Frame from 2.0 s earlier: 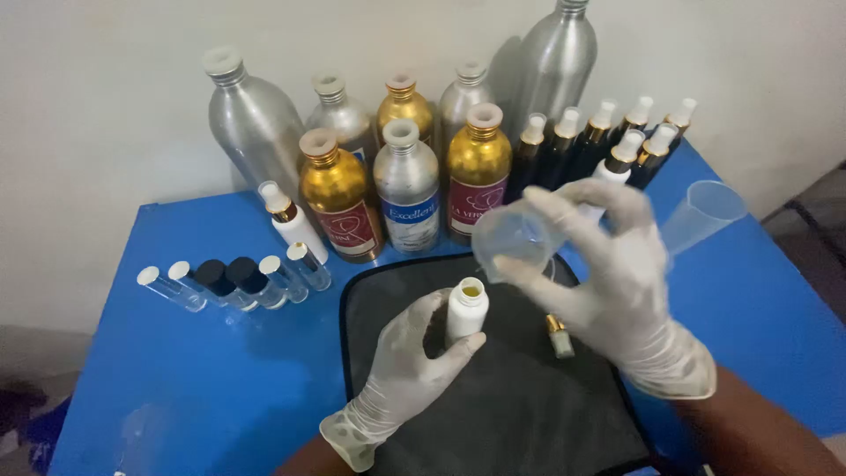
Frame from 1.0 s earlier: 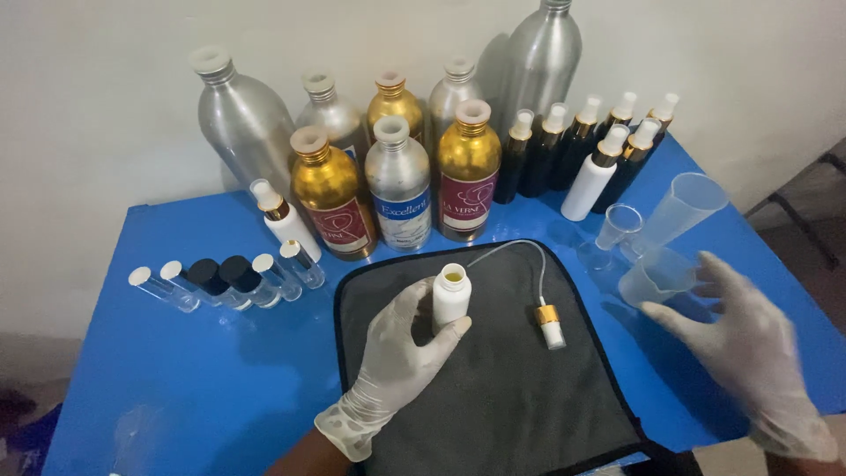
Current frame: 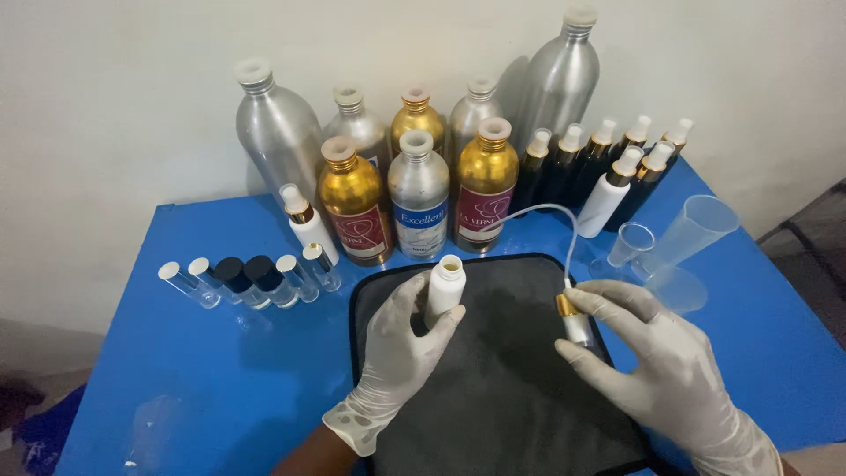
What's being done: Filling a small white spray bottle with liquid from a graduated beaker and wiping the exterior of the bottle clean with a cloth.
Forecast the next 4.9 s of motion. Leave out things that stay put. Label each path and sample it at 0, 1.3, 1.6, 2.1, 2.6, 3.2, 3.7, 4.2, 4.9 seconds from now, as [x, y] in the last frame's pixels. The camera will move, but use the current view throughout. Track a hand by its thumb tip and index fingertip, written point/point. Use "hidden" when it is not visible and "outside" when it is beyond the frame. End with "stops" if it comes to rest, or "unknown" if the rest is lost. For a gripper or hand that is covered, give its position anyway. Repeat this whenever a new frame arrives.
gold and white spray pump with tube: [572, 317] [552, 290] [529, 257] [479, 226] [468, 260] [463, 264] hidden hidden [467, 274]
left hand: [461, 315]/[429, 278] [461, 313]/[434, 278] [464, 315]/[438, 278] [466, 316]/[445, 278] [465, 316]/[442, 277] [464, 314]/[441, 276] [465, 316]/[443, 289] [461, 319]/[445, 286] [465, 319]/[446, 281]
right hand: [562, 350]/[574, 295] [555, 321]/[525, 294] [534, 302]/[511, 281] [466, 250]/[441, 213] [472, 284]/[451, 267] [464, 286]/[449, 265] [436, 280]/[439, 250] [431, 286]/[473, 259] [449, 298]/[431, 261]

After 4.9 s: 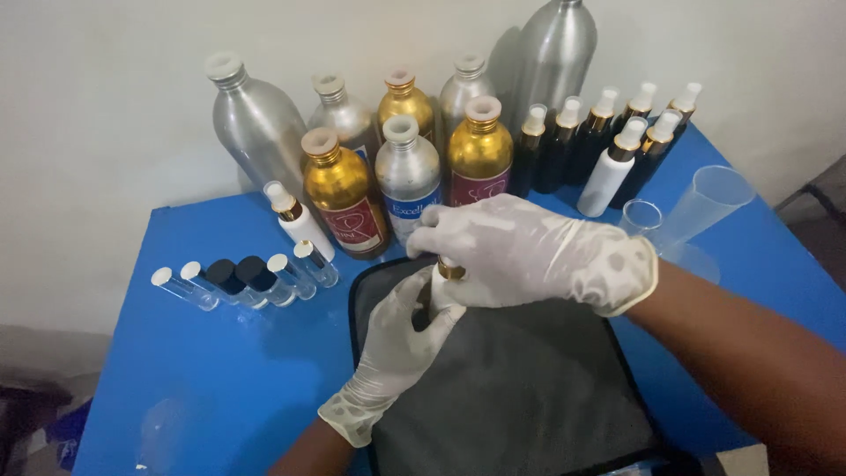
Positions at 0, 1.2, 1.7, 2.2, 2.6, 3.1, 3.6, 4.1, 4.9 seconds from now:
small white spray bottle: [444, 295] [445, 297] [444, 309] [437, 301] [436, 297] [430, 312] [426, 302] [430, 315] [430, 311]
gold and white spray pump with tube: [451, 266] [450, 259] [446, 261] [426, 246] [421, 239] [429, 241] stops
dark grey cloth with yellow underside: [496, 372] [496, 372] [496, 372] [496, 368] [499, 368] [480, 371] [473, 392] [476, 386] [473, 393]
left hand: [460, 309]/[440, 270] [461, 309]/[444, 270] [460, 311]/[443, 270] [442, 292]/[431, 263] [431, 284]/[431, 260] [412, 280]/[433, 263] [401, 278]/[419, 257] [404, 278]/[431, 264] [401, 271]/[429, 264]
right hand: [438, 291]/[418, 252] [447, 279]/[424, 241] [437, 298]/[421, 233] [546, 260]/[537, 236] [524, 271]/[545, 259] [451, 301]/[437, 259] [445, 334]/[425, 308] [443, 303]/[430, 279] [436, 312]/[426, 300]

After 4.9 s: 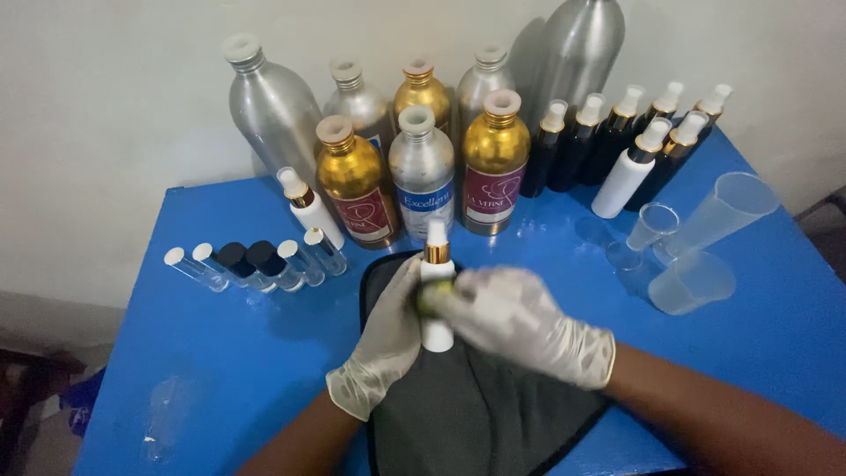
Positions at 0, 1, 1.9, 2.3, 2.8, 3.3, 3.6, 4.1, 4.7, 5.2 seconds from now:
small white spray bottle: [438, 307] [433, 298] [434, 319] [434, 322] [440, 324] [433, 307] [440, 326] [434, 310] [435, 327] [436, 319]
dark grey cloth with yellow underside: [478, 391] [474, 407] [474, 396] [474, 396] [476, 393] [472, 410] [476, 398] [475, 413] [477, 395] [476, 400]
left hand: [410, 266]/[439, 259] [410, 266]/[440, 272] [409, 267]/[435, 257] [407, 268]/[434, 264] [410, 273]/[439, 265] [417, 269]/[443, 276] [414, 272]/[445, 269] stops
right hand: [444, 309]/[434, 296] [445, 366]/[429, 353] [444, 314]/[431, 303] [443, 312]/[439, 299] [450, 310]/[440, 290] [445, 373]/[421, 357] [447, 321]/[437, 304] [450, 379]/[428, 363] [450, 311]/[438, 290] [450, 327]/[436, 313]

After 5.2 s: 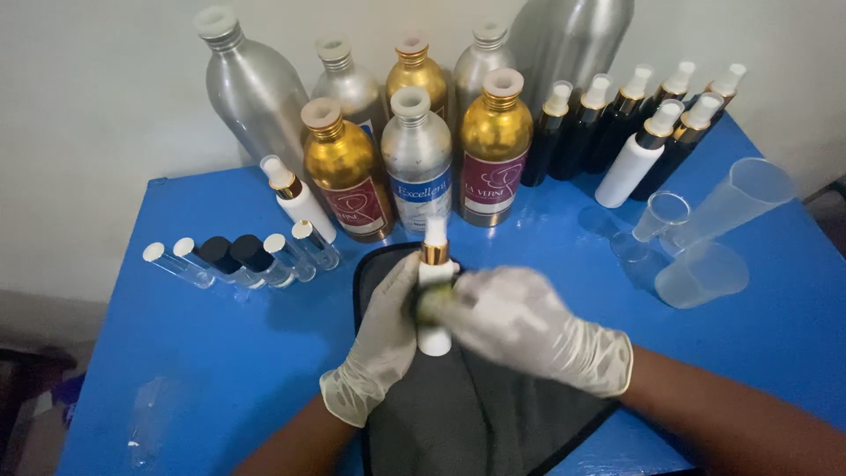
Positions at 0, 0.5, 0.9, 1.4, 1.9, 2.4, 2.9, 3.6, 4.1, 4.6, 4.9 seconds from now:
small white spray bottle: [434, 309] [431, 298] [431, 297] [433, 311] [436, 316] [433, 295] [436, 307] [434, 293] [435, 310] [432, 288] [429, 298]
left hand: [406, 262]/[438, 256] [412, 261]/[434, 255] [402, 256]/[432, 253] [409, 260]/[435, 248] [406, 258]/[443, 254] [406, 256]/[438, 256] [412, 263]/[437, 251] [415, 264]/[435, 250] [425, 268]/[448, 258] [402, 259]/[437, 257] [404, 264]/[438, 259]
right hand: [448, 319]/[433, 305] [443, 368]/[425, 354] [444, 362]/[427, 349] [449, 302]/[435, 289] [451, 308]/[436, 290] [447, 366]/[430, 350] [454, 324]/[442, 309] [445, 340]/[431, 329] [444, 301]/[432, 277] [450, 343]/[429, 331] [448, 320]/[428, 307]

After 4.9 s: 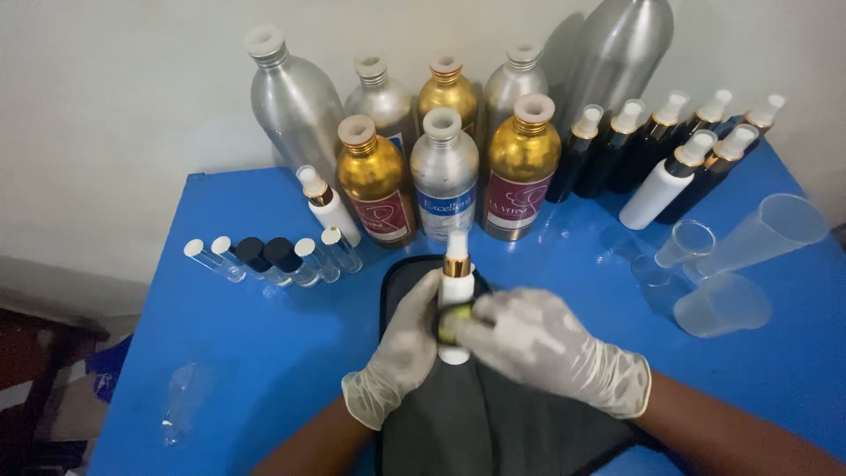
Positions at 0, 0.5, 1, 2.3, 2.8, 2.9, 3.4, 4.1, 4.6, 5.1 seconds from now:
small white spray bottle: [455, 315] [460, 313] [462, 326] [457, 320] [455, 315] [454, 320] [463, 329] [456, 316] [456, 335] [459, 319]
right hand: [472, 338]/[454, 324] [470, 338]/[465, 329] [472, 313]/[466, 294] [471, 338]/[458, 324] [470, 388]/[446, 372] [471, 340]/[454, 327] [479, 316]/[467, 297] [473, 350]/[453, 340] [483, 322]/[466, 304] [475, 366]/[467, 357]

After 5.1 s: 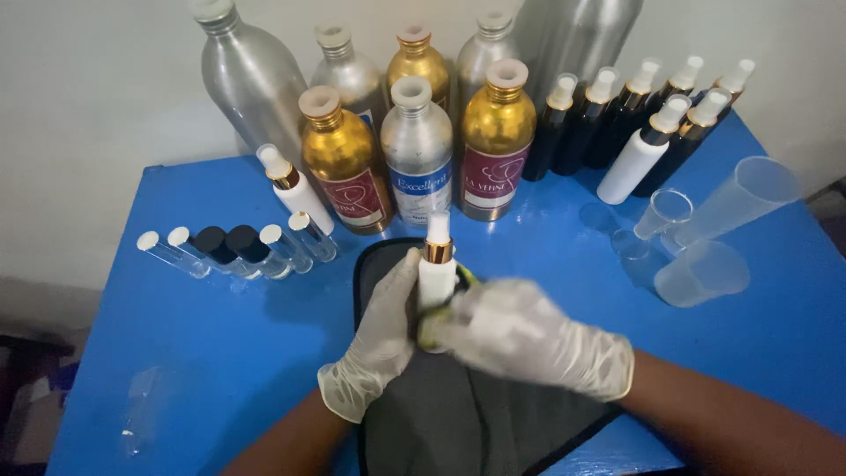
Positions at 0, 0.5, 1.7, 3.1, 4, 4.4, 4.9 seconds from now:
left hand: [410, 256]/[444, 262] [412, 260]/[435, 249] [405, 253]/[435, 245] [404, 258]/[437, 260] [412, 260]/[440, 251] [410, 259]/[440, 250] [445, 300]/[441, 251]
right hand: [453, 344]/[446, 335] [444, 348]/[426, 339] [449, 316]/[432, 302] [454, 363]/[434, 348] [455, 303]/[440, 286] [459, 295]/[441, 273] [455, 326]/[435, 310]

